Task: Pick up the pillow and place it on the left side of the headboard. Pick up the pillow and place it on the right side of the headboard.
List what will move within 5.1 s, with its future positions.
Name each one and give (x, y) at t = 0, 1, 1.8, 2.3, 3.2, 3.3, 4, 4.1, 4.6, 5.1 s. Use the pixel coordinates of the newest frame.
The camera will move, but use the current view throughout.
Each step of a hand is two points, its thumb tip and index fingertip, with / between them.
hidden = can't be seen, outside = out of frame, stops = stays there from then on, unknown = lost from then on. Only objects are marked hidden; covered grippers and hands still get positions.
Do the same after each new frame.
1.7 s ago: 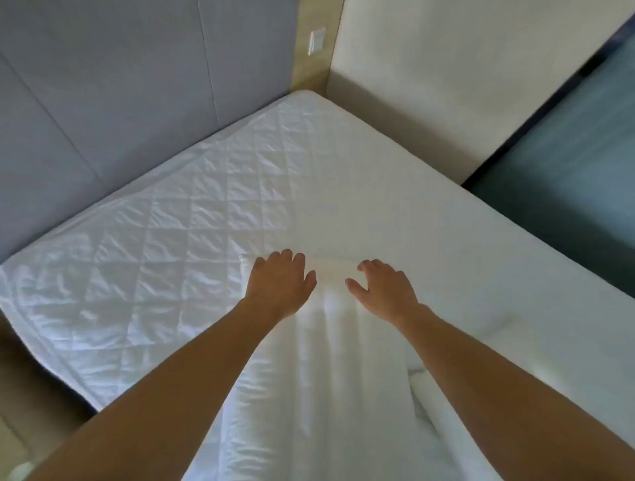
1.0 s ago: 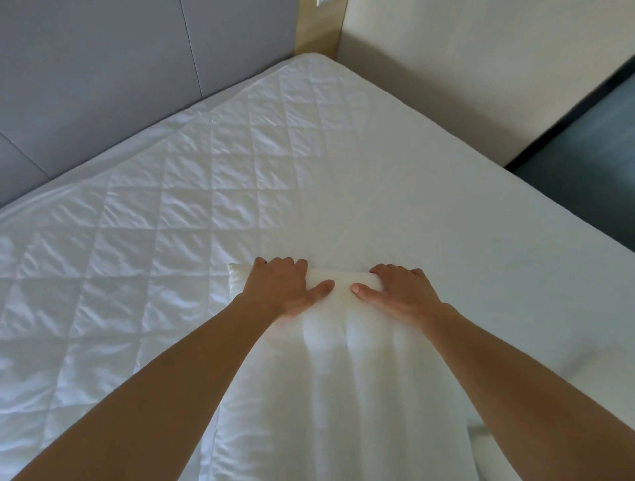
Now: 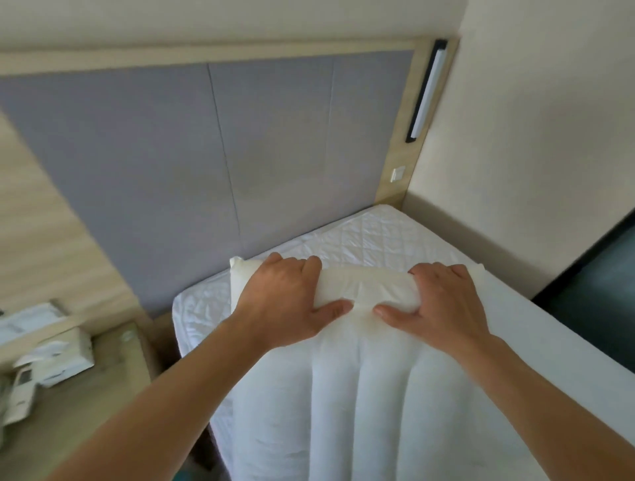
white ribbed pillow: (355, 392) (201, 196) (217, 184) (215, 191) (308, 295) stops
left hand: (349, 300)/(310, 284) (157, 99)/(108, 90) (187, 104)/(155, 99) (182, 106)/(148, 91) (469, 352)/(421, 272) (554, 451)/(487, 343) outside outside outside outside
right hand: (379, 309)/(414, 286) (195, 88)/(232, 69) (211, 102)/(230, 88) (205, 106)/(220, 82) (500, 363)/(521, 292) (583, 461)/(600, 369) outside outside outside outside

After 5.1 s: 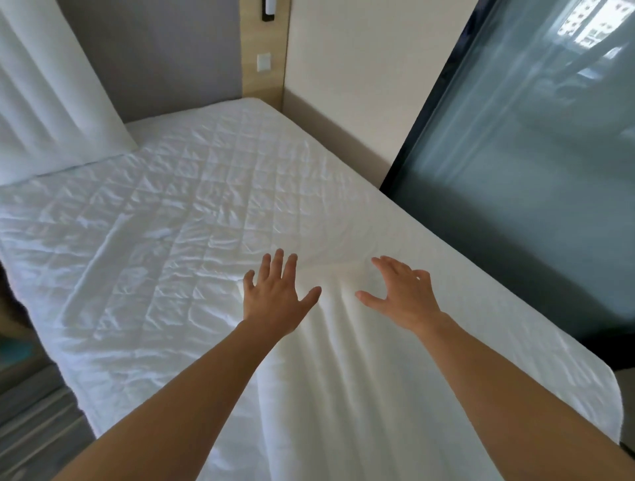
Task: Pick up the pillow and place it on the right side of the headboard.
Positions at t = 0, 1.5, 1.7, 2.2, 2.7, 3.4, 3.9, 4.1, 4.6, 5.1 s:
white ribbed pillow: (352, 387) (334, 360) (337, 369) (351, 371) (203, 285) outside (62, 18) (97, 15) outside outside
left hand: (318, 286)/(291, 252) (305, 297)/(277, 283) (307, 306)/(277, 288) (349, 411)/(250, 359) unknown
right hand: (359, 292)/(374, 259) (318, 295)/(339, 275) (322, 301)/(350, 282) (385, 364)/(440, 287) unknown

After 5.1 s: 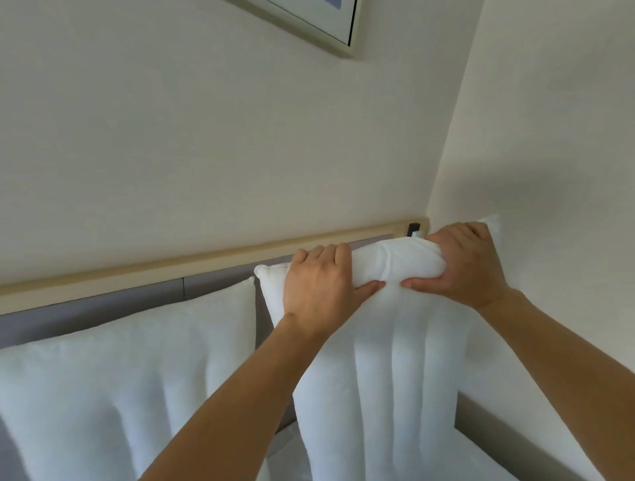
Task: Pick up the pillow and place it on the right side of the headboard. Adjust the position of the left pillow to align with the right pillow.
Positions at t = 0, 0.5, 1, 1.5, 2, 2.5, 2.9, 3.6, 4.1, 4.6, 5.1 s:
white ribbed pillow: (134, 392) (134, 392) (134, 392) (134, 392) (134, 392) (134, 392) (134, 392) (180, 436) (195, 415) (205, 402) (217, 383)
white ribbed pillow: (382, 362) (367, 325) (346, 322) (332, 329) (336, 336) stops
left hand: (378, 281)/(337, 269) (376, 265)/(350, 255) (354, 269)/(332, 259) (343, 279)/(320, 265) (343, 280)/(327, 252) (254, 302)/(224, 266) (174, 333)/(135, 296) (161, 363)/(116, 346) (182, 338)/(140, 324) (196, 336)/(152, 311) (327, 292)/(303, 261)
right hand: (404, 271)/(437, 243) (388, 257)/(407, 236) (363, 263)/(376, 248) (348, 279)/(353, 256) (354, 278)/(357, 248) (275, 306)/(274, 266) (200, 333)/(206, 288) (194, 349)/(214, 310) (217, 326)/(234, 289) (225, 328)/(231, 286) (333, 285)/(335, 249)

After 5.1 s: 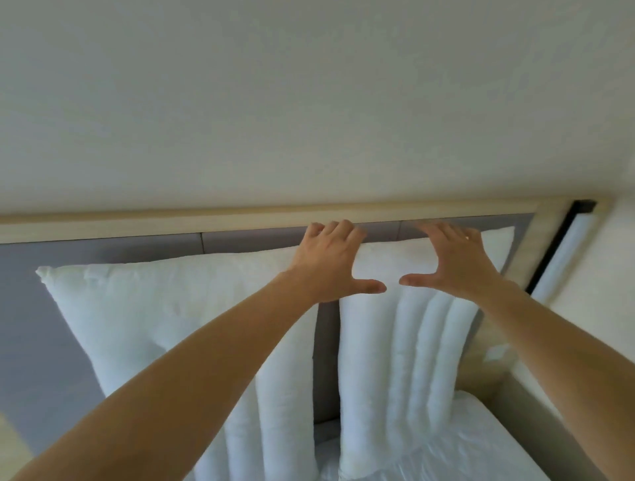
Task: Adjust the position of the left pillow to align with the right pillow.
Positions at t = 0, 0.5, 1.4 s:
left hand: (384, 286)/(359, 235) (421, 285)/(395, 245) (407, 275)/(390, 245)
right hand: (399, 278)/(419, 225) (454, 283)/(467, 231) (447, 289)/(466, 251)

